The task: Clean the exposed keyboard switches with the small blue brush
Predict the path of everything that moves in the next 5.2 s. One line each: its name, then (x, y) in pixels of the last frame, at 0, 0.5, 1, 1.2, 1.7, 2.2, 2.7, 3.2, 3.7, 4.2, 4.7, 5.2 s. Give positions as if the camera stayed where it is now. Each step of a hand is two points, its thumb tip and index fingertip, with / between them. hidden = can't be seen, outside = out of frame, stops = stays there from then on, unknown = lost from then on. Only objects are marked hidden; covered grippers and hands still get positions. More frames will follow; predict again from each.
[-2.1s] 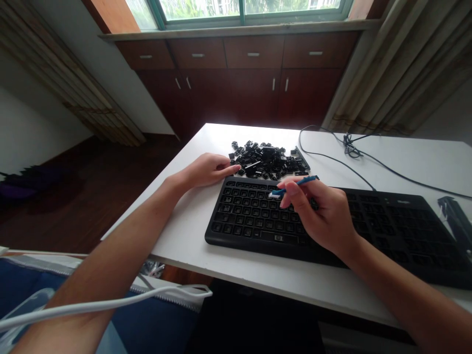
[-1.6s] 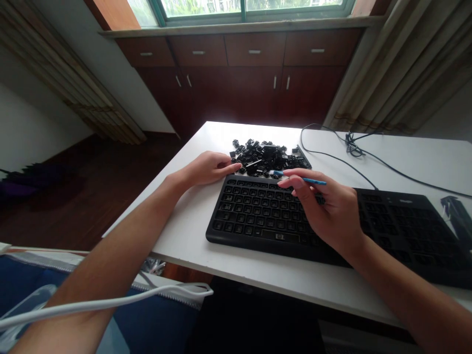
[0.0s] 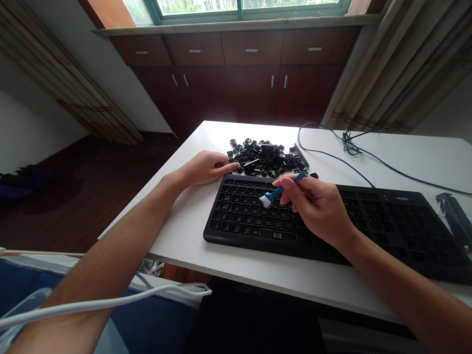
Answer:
small blue brush: (284, 189) (289, 191) (279, 203) (275, 205) (273, 206) (276, 208) (277, 206) (274, 206) (279, 201) (275, 204) stops
right hand: (284, 186)/(275, 187) (291, 188)/(279, 194) (279, 202)/(268, 204) (271, 210)/(261, 202) (268, 216)/(265, 213) (269, 217)/(265, 219) (269, 215)/(263, 214) (269, 212)/(268, 216) (273, 209)/(276, 215) (269, 213)/(265, 212) (265, 212)/(263, 207) (266, 211)/(263, 207)

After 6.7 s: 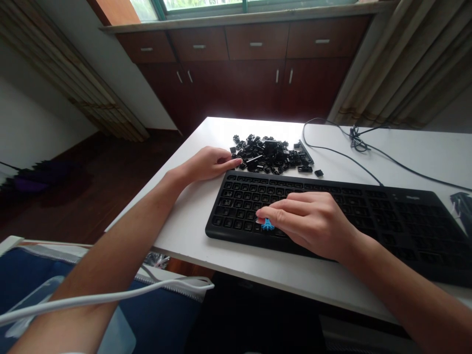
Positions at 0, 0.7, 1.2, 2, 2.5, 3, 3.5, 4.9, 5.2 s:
small blue brush: (267, 220) (263, 232) (266, 222) (269, 218) (277, 215) (284, 195) (286, 191) (283, 207) (287, 200)
right hand: (272, 219)/(260, 218) (270, 224)/(262, 222) (271, 220)/(261, 214) (273, 217)/(264, 212) (276, 213)/(266, 207) (279, 201)/(277, 205) (282, 195)/(286, 208) (280, 211)/(278, 220) (285, 206)/(278, 209)

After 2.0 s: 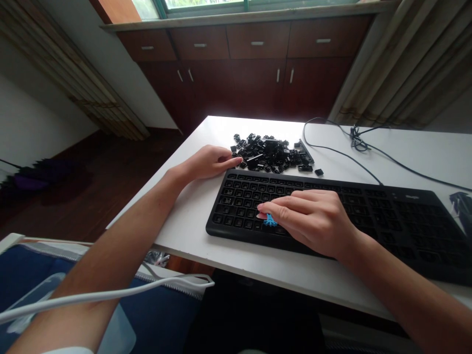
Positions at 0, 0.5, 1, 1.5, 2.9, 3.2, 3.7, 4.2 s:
small blue brush: (269, 216) (277, 213) (284, 193) (286, 189) (283, 205) (288, 198) (292, 200) (284, 218)
right hand: (273, 215)/(264, 211) (276, 211)/(267, 205) (280, 199)/(277, 203) (283, 193)/(286, 206) (281, 209)/(278, 217) (286, 204)/(278, 207) (284, 207)/(298, 223) (277, 225)/(280, 237)

